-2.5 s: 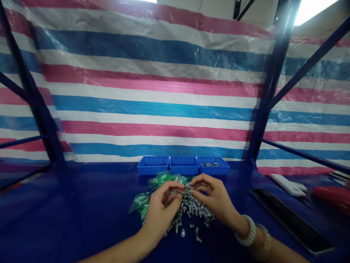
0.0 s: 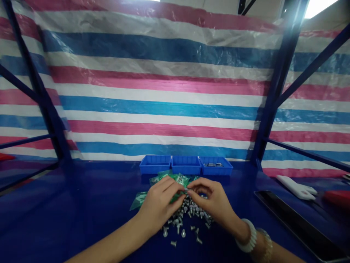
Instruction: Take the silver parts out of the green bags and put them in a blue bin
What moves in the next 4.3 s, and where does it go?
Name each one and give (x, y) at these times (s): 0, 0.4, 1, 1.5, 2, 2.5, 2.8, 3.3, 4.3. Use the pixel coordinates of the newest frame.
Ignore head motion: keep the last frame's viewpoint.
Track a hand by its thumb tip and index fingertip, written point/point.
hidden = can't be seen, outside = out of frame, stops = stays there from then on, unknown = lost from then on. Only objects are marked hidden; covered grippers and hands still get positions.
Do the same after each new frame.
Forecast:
silver metal part: (186, 191) (190, 194) (204, 161) hidden hidden hidden hidden hidden hidden
silver metal part: hidden hidden hidden hidden hidden (194, 184) (189, 195) (194, 184) hidden
left hand: (183, 196)/(186, 194) (188, 203)/(191, 191) (174, 194)/(185, 185) (170, 198)/(183, 188) (173, 200)/(185, 192) (182, 198)/(188, 185) (186, 217)/(197, 197) (179, 201)/(188, 181) (173, 200)/(185, 180)
right hand: (188, 193)/(186, 191) (192, 196)/(186, 192) (206, 165)/(204, 161) (204, 178)/(201, 179) (203, 199)/(196, 195) (196, 187)/(197, 183) (191, 197)/(189, 194) (191, 188)/(193, 184) (208, 178)/(203, 177)

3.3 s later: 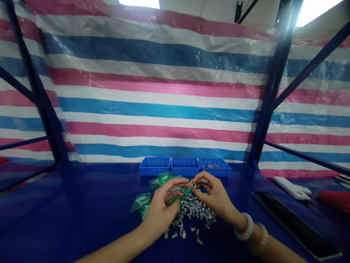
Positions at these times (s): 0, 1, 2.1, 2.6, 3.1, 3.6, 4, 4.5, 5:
silver metal part: hidden hidden (193, 183) (193, 182) (193, 180) (208, 163) hidden hidden hidden
left hand: (180, 202)/(188, 182) (174, 201)/(186, 181) (182, 202)/(189, 185) (182, 223)/(192, 194) (179, 217)/(195, 188) (179, 209)/(189, 182) (181, 211)/(190, 187) (182, 209)/(190, 188) (185, 220)/(195, 193)
right hand: (192, 190)/(194, 185) (207, 180)/(202, 178) (194, 185)/(196, 181) (191, 198)/(184, 196) (191, 188)/(194, 180) (207, 165)/(206, 160) (211, 199)/(206, 194) (210, 204)/(206, 197) (193, 195)/(190, 191)

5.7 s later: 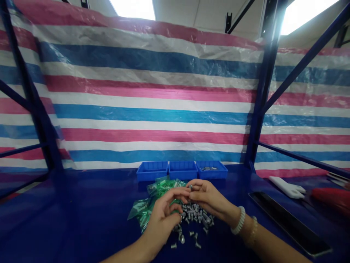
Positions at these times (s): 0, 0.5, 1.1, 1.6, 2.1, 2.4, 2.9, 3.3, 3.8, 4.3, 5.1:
silver metal part: (190, 188) (209, 164) hidden hidden hidden hidden hidden hidden hidden hidden hidden
silver metal part: hidden hidden hidden hidden (199, 201) (193, 192) (190, 196) (189, 189) (204, 163) hidden hidden
left hand: (178, 220)/(190, 197) (180, 211)/(186, 193) (178, 208)/(183, 192) (178, 209)/(184, 192) (179, 208)/(184, 193) (184, 214)/(189, 196) (182, 225)/(192, 202) (181, 223)/(193, 195) (179, 212)/(184, 191) (179, 210)/(184, 192) (181, 211)/(186, 194)
right hand: (189, 197)/(187, 188) (207, 166)/(204, 160) (216, 229)/(202, 218) (212, 220)/(201, 213) (201, 206)/(200, 201) (194, 196)/(194, 191) (192, 200)/(187, 198) (189, 196)/(190, 188) (207, 163)/(207, 159) (201, 208)/(195, 210) (201, 216)/(197, 209)

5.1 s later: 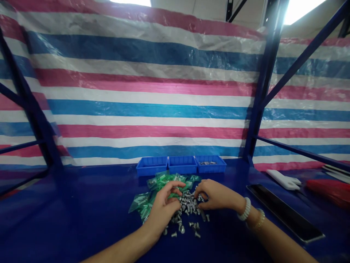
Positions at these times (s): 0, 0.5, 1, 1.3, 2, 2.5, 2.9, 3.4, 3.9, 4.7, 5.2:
silver metal part: hidden hidden (192, 185) (187, 191) (188, 183) (206, 163) hidden hidden hidden hidden hidden
silver metal part: hidden hidden hidden hidden hidden hidden hidden (190, 192) (187, 196) (196, 166) hidden
left hand: (180, 204)/(185, 188) (180, 205)/(185, 188) (181, 206)/(185, 185) (185, 220)/(195, 199) (179, 217)/(190, 189) (179, 205)/(184, 186) (179, 204)/(184, 186) (179, 205)/(184, 187) (185, 211)/(192, 194) (178, 204)/(185, 185) (176, 201)/(182, 185)
right hand: (200, 208)/(195, 201) (198, 211)/(197, 204) (192, 187)/(193, 184) (188, 193)/(182, 190) (186, 187)/(188, 182) (208, 162)/(205, 158) (203, 230)/(200, 210) (197, 198)/(189, 193) (186, 198)/(187, 195) (197, 170)/(197, 167) (195, 182)/(193, 181)

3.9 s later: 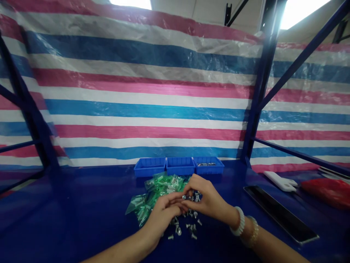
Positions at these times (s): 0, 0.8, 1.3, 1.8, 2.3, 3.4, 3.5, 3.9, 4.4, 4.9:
silver metal part: (184, 197) (194, 167) hidden hidden hidden hidden hidden hidden hidden hidden
silver metal part: hidden hidden hidden hidden (187, 193) (186, 187) (186, 185) (207, 159) hidden hidden
bunch of green plastic bags: (156, 192) (156, 192) (156, 192) (156, 192) (156, 192) (156, 192) (156, 192) (156, 192) (163, 195) (163, 194)
left hand: (182, 213)/(190, 195) (175, 206)/(183, 187) (173, 203)/(180, 186) (172, 203)/(178, 187) (175, 207)/(182, 189) (171, 212)/(184, 188) (170, 208)/(183, 186) (171, 186)/(178, 176) (171, 202)/(182, 184) (160, 201)/(178, 189)
right hand: (184, 200)/(185, 196) (195, 172)/(194, 168) (192, 183)/(191, 182) (194, 205)/(193, 209) (192, 198)/(190, 194) (184, 194)/(188, 187) (184, 192)/(187, 185) (205, 162)/(205, 157) (188, 189)/(186, 191) (190, 190)/(185, 194)

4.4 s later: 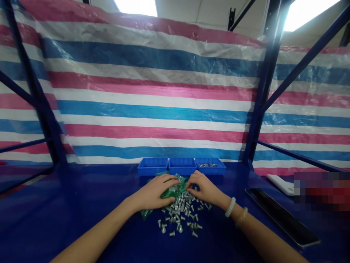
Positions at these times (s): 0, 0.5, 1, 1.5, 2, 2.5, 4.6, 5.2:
bunch of green plastic bags: (165, 193) (165, 192) (162, 189) (163, 188) (162, 188) (159, 190) stops
left hand: (173, 200)/(183, 184) (162, 199)/(179, 188) (174, 192)/(182, 182) (173, 188)/(182, 182) (175, 190)/(184, 180) (183, 213)/(193, 194) (169, 192)/(179, 180) (169, 194)/(180, 181)
right hand: (189, 189)/(188, 191) (192, 190)/(186, 193) (193, 188)/(180, 185) (190, 190)/(187, 191) (191, 187)/(188, 185) (185, 194)/(183, 192) unknown

